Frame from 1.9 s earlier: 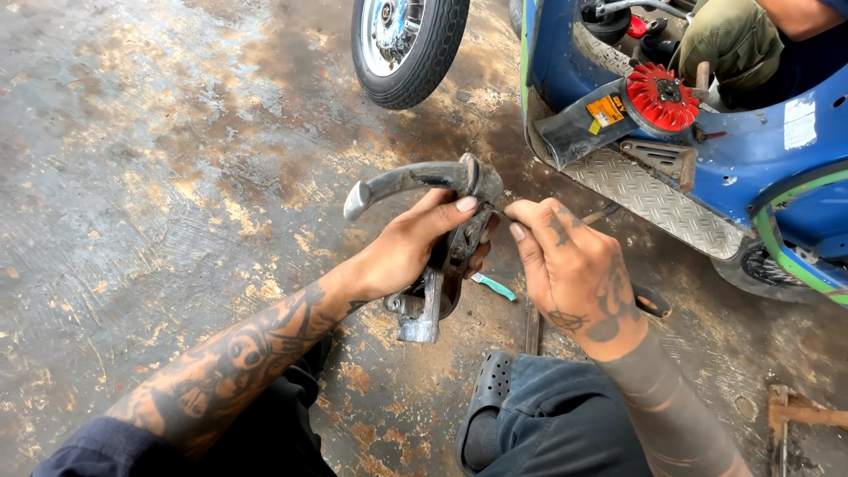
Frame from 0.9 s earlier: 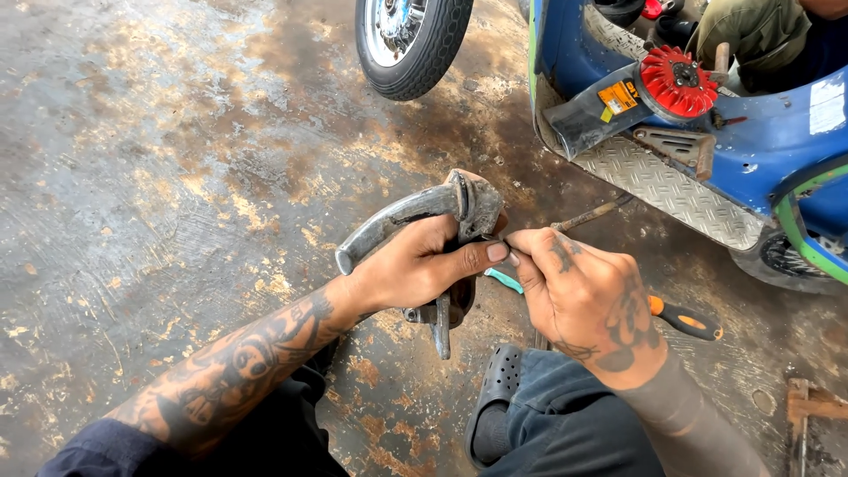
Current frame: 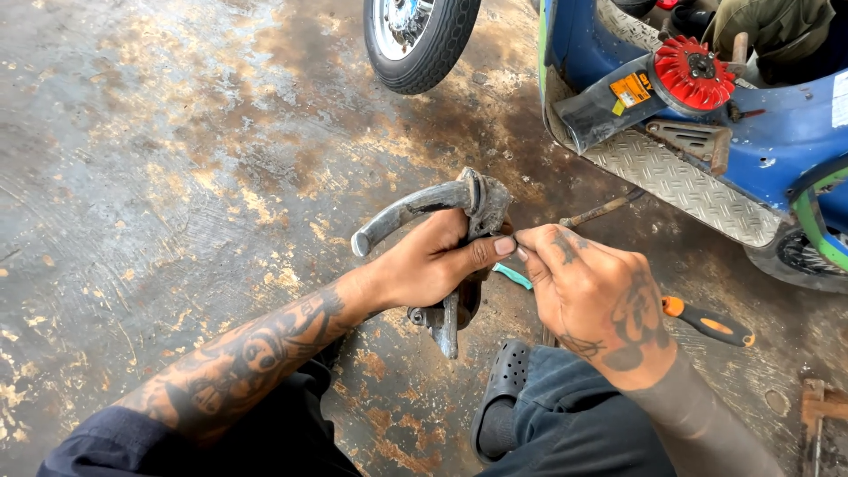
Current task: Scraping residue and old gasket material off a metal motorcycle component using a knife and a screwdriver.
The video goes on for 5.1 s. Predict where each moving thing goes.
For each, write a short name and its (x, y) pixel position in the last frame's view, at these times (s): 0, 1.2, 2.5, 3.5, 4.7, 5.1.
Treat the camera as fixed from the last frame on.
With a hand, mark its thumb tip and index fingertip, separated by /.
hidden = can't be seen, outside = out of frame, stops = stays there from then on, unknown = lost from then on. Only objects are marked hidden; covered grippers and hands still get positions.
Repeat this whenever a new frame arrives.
left hand: (503, 248)/(490, 269) (500, 252)/(505, 264) (507, 256)/(465, 294) (506, 259)/(479, 286) (502, 260)/(463, 300) (500, 267)/(478, 282)
right hand: (524, 243)/(523, 250) (510, 245)/(517, 256) (516, 246)/(521, 258) (522, 256)/(524, 262) (513, 255)/(522, 267) (525, 266)/(526, 260)

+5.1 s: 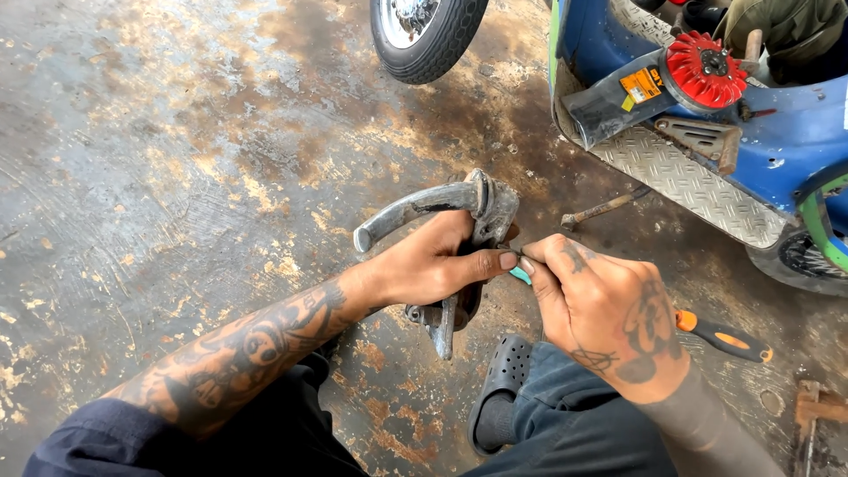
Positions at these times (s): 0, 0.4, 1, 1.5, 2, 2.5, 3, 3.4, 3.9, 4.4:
screwdriver with black and orange handle: (690, 322) (683, 320) (672, 312) (674, 309) (676, 313) (673, 312) (664, 312) (670, 345) (664, 357) (649, 349)
left hand: (507, 264)/(484, 278) (512, 254)/(506, 272) (504, 246)/(462, 295) (510, 251)/(468, 288) (504, 258)/(462, 296) (509, 255)/(466, 291) (512, 247)/(472, 295) (508, 251)/(488, 264) (506, 246)/(468, 292) (498, 250)/(465, 298)
right hand: (533, 263)/(535, 258) (538, 255)/(539, 248) (522, 242)/(531, 253) (527, 242)/(533, 257) (521, 251)/(533, 265) (524, 248)/(530, 262) (523, 241)/(527, 249) (523, 247)/(523, 259) (527, 252)/(519, 259) (513, 253)/(509, 261)

